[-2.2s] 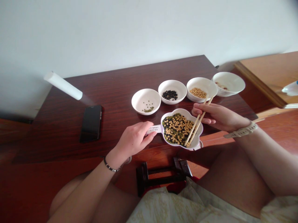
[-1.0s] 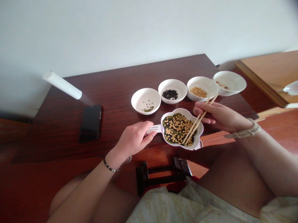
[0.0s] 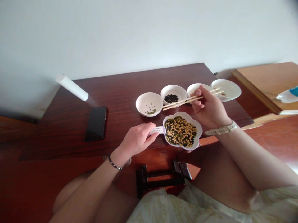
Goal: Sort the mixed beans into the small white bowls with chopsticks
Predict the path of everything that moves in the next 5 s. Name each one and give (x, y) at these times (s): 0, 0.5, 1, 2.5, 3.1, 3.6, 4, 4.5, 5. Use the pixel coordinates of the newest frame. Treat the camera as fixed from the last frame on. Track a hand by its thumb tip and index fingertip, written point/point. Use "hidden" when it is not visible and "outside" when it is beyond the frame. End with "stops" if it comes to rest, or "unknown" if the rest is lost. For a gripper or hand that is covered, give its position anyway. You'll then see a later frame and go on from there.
pair of wooden chopsticks: (192, 100) (194, 106) (196, 115) (199, 116) (198, 119) (204, 118) (234, 104) (204, 124) (203, 125)
right hand: (199, 85)/(202, 93) (200, 89)/(199, 102) (198, 101)/(199, 111) (200, 101)/(202, 111) (197, 103)/(201, 113) (210, 101)/(208, 112) (234, 88)/(225, 105) (206, 107)/(204, 118) (203, 107)/(203, 117)

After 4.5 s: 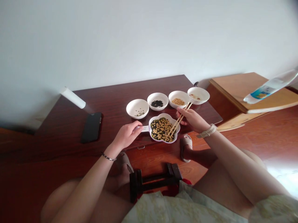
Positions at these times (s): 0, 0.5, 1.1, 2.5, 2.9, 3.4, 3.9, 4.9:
pair of wooden chopsticks: (179, 121) (178, 122) (182, 115) (184, 110) (187, 108) (193, 106) (206, 96) (182, 111)
right hand: (178, 107)/(179, 117) (176, 108)/(178, 116) (183, 102)/(184, 110) (187, 98)/(186, 106) (190, 95)/(189, 105) (195, 95)/(192, 108) (214, 83)/(208, 94) (183, 99)/(182, 108)

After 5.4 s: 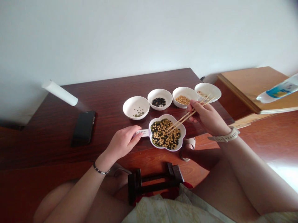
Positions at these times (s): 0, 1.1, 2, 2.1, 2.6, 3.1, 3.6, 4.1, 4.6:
pair of wooden chopsticks: (189, 115) (213, 99) (188, 114) (188, 114) (188, 114) (188, 115) (205, 104) (224, 93) (205, 106)
right hand: (192, 100)/(190, 112) (222, 83)/(218, 95) (192, 99)/(190, 110) (191, 100)/(189, 110) (192, 99)/(190, 111) (192, 100)/(190, 111) (210, 89)/(208, 100) (243, 83)/(236, 90) (210, 90)/(205, 103)

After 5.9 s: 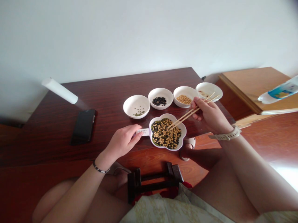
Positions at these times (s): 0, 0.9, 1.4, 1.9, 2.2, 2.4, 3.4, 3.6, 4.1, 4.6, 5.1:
pair of wooden chopsticks: (192, 112) (194, 112) (195, 112) (215, 99) (223, 93) (219, 96) (190, 113) (189, 113) (188, 114) (185, 115) (205, 104)
right hand: (195, 97)/(194, 107) (196, 97)/(195, 109) (198, 96)/(196, 110) (227, 83)/(222, 96) (245, 79)/(234, 92) unknown

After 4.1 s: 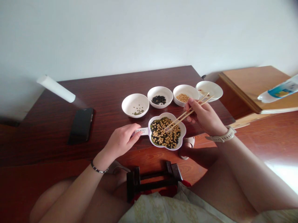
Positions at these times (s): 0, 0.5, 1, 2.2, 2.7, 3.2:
pair of wooden chopsticks: (188, 113) (185, 114) (205, 103) (202, 102) (200, 98) (196, 87)
right hand: (191, 98)/(187, 111) (188, 99)/(186, 111) (211, 86)/(208, 98) (206, 88)/(198, 101) (210, 81)/(199, 97) (212, 68)/(199, 84)

